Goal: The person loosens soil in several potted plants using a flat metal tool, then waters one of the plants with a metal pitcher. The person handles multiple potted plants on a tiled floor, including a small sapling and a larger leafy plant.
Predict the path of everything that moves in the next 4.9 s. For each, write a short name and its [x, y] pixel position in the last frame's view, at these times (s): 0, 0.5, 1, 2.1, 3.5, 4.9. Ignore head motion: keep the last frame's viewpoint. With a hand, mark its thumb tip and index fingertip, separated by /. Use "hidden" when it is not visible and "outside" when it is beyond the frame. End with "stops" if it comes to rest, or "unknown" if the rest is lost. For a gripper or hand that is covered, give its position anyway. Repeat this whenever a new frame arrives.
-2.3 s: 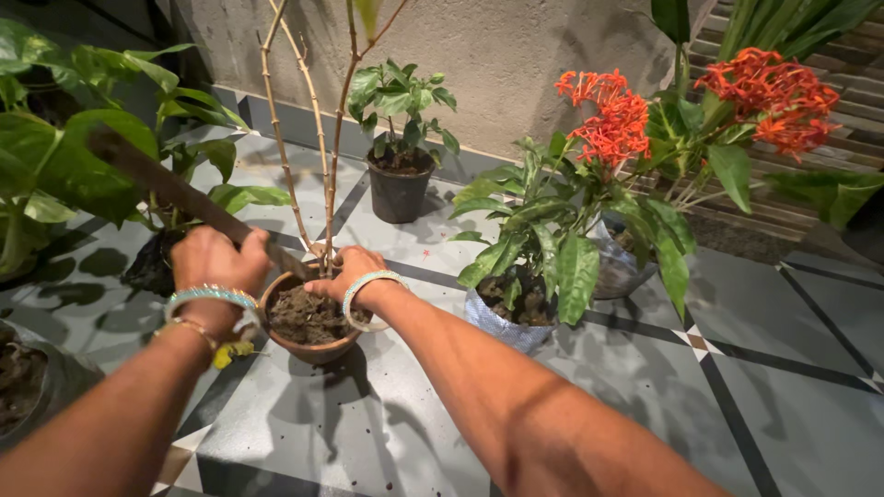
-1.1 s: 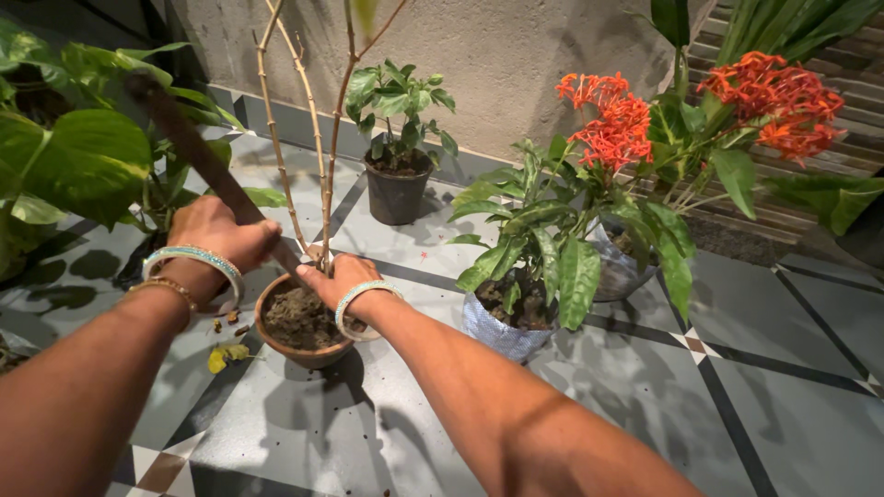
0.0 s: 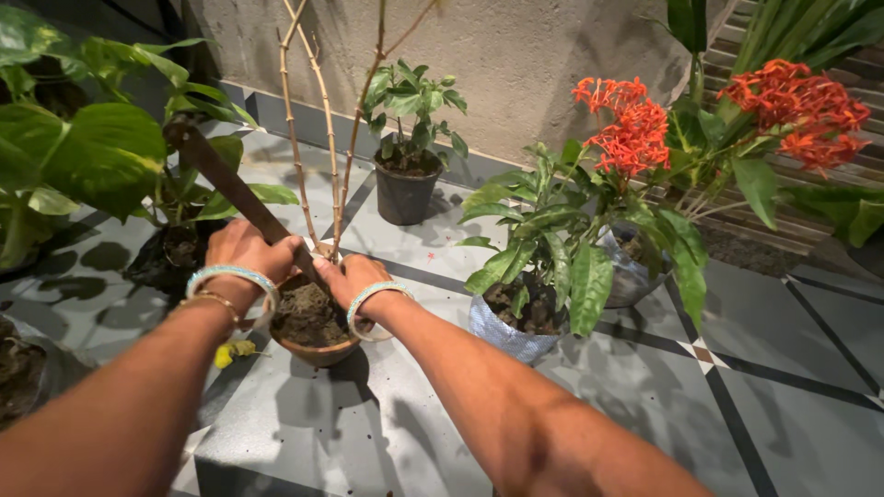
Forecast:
flat rusty metal tool: [245, 202] [254, 180] [252, 191] [249, 194] [357, 226] [408, 243]
left hand: [298, 242]/[282, 245] [295, 231]/[277, 232] [282, 240]/[264, 251] [283, 229]/[266, 231] [350, 268]/[339, 260] [356, 344]/[301, 274]
right hand: [319, 261]/[342, 287] [319, 266]/[343, 287] [325, 264]/[349, 281] [322, 287]/[335, 271] [338, 283]/[330, 257] [367, 268]/[365, 274]

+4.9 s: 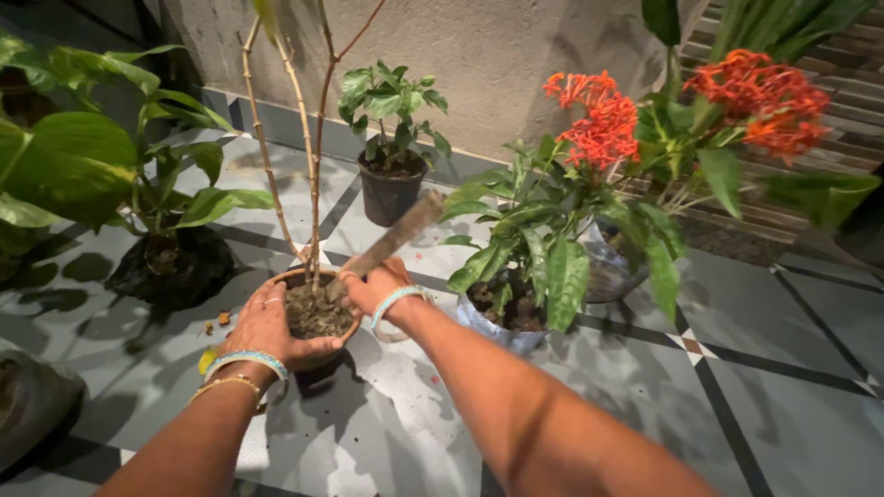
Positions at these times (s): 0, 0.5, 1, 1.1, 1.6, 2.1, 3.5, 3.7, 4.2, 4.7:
flat rusty metal tool: [385, 246] [379, 216] [347, 216] [347, 205] [341, 218] [327, 211] [311, 248] [316, 254] [284, 230] [272, 205]
left hand: [335, 351]/[276, 280] [335, 353]/[275, 282] [335, 350]/[274, 288] [336, 351]/[273, 288] [335, 350]/[273, 293] [333, 349]/[261, 281] [327, 358]/[254, 278] [325, 358]/[252, 275] [325, 364]/[253, 279] [319, 363]/[251, 279]
right hand: [344, 273]/[342, 279] [343, 257]/[344, 271] [331, 270]/[356, 272] [330, 267]/[357, 273] [338, 274]/[343, 275] [296, 270]/[299, 282] [292, 279]/[300, 273] [294, 290]/[294, 281] [274, 274]/[286, 270] [290, 281]/[302, 277]

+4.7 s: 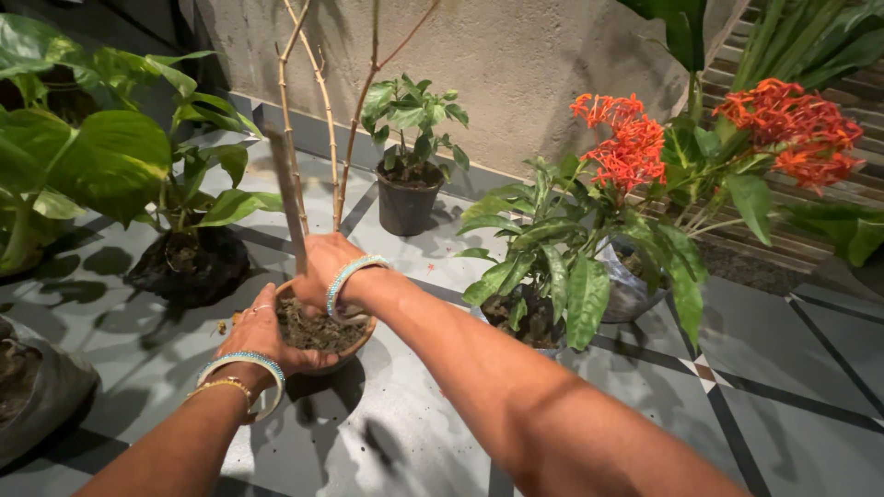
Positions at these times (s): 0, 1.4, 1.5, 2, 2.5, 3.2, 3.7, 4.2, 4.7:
flat rusty metal tool: [293, 214] [330, 343] [334, 347] [354, 368] [342, 310] [327, 229] [279, 242] [306, 256] [291, 249]
left hand: [330, 372]/[266, 285] [323, 370]/[261, 281] [323, 371]/[262, 281] [316, 365]/[256, 278] [316, 369]/[258, 278] [315, 368]/[255, 279] [312, 370]/[256, 280] stops
right hand: [306, 289]/[317, 286] [330, 346]/[304, 329] [296, 319]/[296, 315] [322, 348]/[300, 347] [308, 295]/[294, 287] [299, 275]/[297, 278] [325, 324]/[317, 304] [291, 298]/[298, 295] [294, 295]/[298, 286]

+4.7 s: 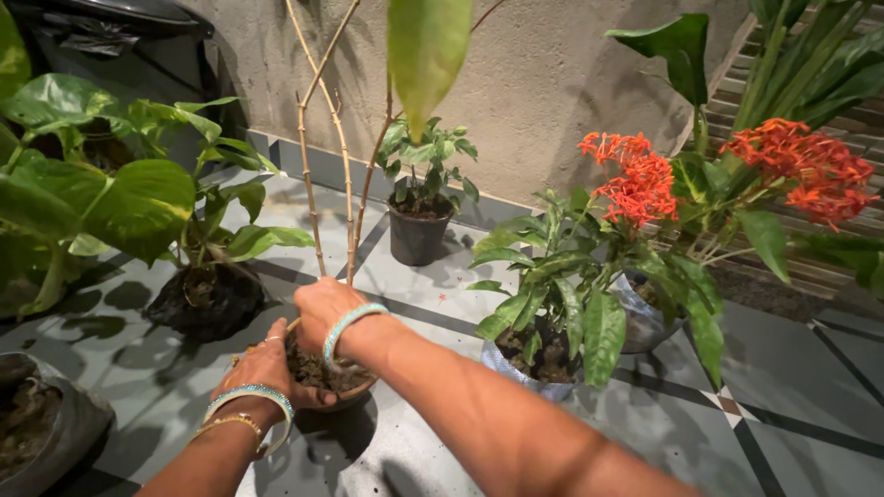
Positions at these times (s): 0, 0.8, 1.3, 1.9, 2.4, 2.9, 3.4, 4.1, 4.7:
flat rusty metal tool: [312, 285] [287, 273] [258, 261] [250, 229] [223, 235] [223, 260] [200, 302] [235, 286] [243, 288]
terracotta pot with bare-stemmed sapling: [330, 362] [330, 362] [330, 362] [330, 362] [330, 362] [335, 359] [337, 360] [358, 345] [360, 342]
left hand: [329, 412]/[278, 321] [317, 369]/[297, 317] [300, 309]/[296, 299] [293, 291]/[291, 286] [286, 292]/[279, 288] [290, 311]/[276, 312] [295, 323]/[295, 326] [324, 309]/[323, 310] [330, 303]/[328, 303]
right hand: [313, 330]/[318, 321] [305, 343]/[289, 317] [331, 341]/[326, 321] [346, 358]/[362, 340] [370, 343]/[367, 328] [386, 351]/[395, 352] [381, 363]/[377, 366] [402, 345]/[401, 344] [400, 346]/[398, 349]

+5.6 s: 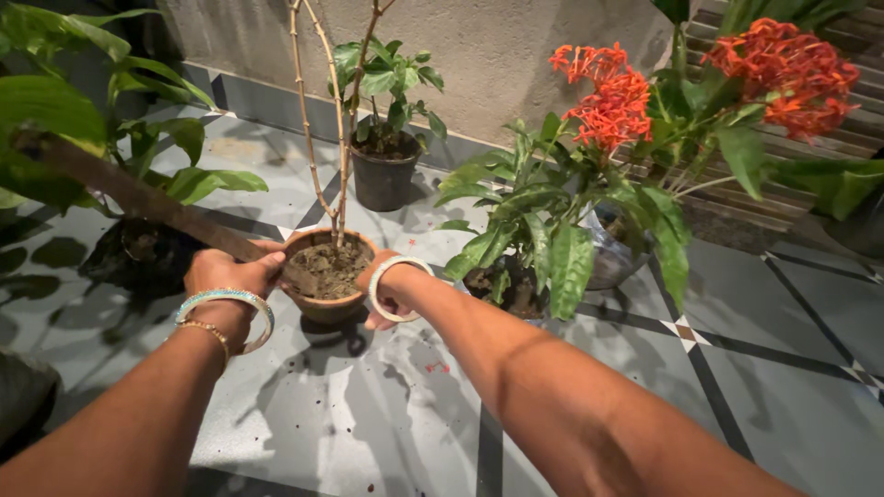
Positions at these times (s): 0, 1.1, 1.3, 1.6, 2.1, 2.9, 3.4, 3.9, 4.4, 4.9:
flat rusty metal tool: [162, 208] outside outside outside outside outside outside outside outside outside
large leafy plant with moss pole in grey bag: [19, 400] [19, 400] [19, 400] [19, 400] [19, 400] [19, 400] outside outside outside outside
left hand: [280, 257]/[276, 249] [112, 312]/[84, 309] [80, 342]/[38, 339] [38, 356]/outside outside outside outside outside outside outside
right hand: [374, 285]/[374, 300] [119, 343]/[105, 291] [89, 362]/[82, 339] [41, 385]/[63, 384] outside outside outside outside outside outside

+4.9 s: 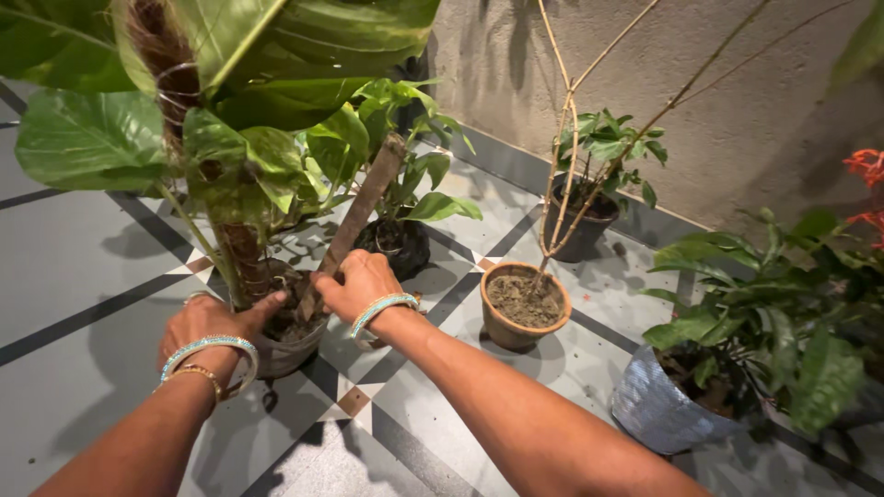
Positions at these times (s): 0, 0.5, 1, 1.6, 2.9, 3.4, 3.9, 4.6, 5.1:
flat rusty metal tool: [351, 225] [355, 232] [357, 249] [373, 248] [305, 246] [281, 258] [302, 275] [278, 271] [264, 261]
large leafy plant with moss pole in grey bag: [276, 326] [281, 331] [278, 338] [272, 334] [245, 336] [235, 340] [240, 348] [230, 342] [237, 346]
left hand: [283, 299]/[227, 334] [270, 287]/[218, 289] [252, 294]/[222, 280] [242, 280]/[214, 284] [238, 274]/[213, 279] [236, 276]/[225, 288] [243, 285]/[225, 288] stops
right hand: [315, 274]/[343, 292] [312, 282]/[339, 298] [316, 297]/[338, 311] [323, 285]/[328, 296] [277, 299]/[301, 300] [252, 313]/[269, 319] [253, 329]/[257, 331] [244, 322]/[236, 319] [243, 314]/[231, 313]

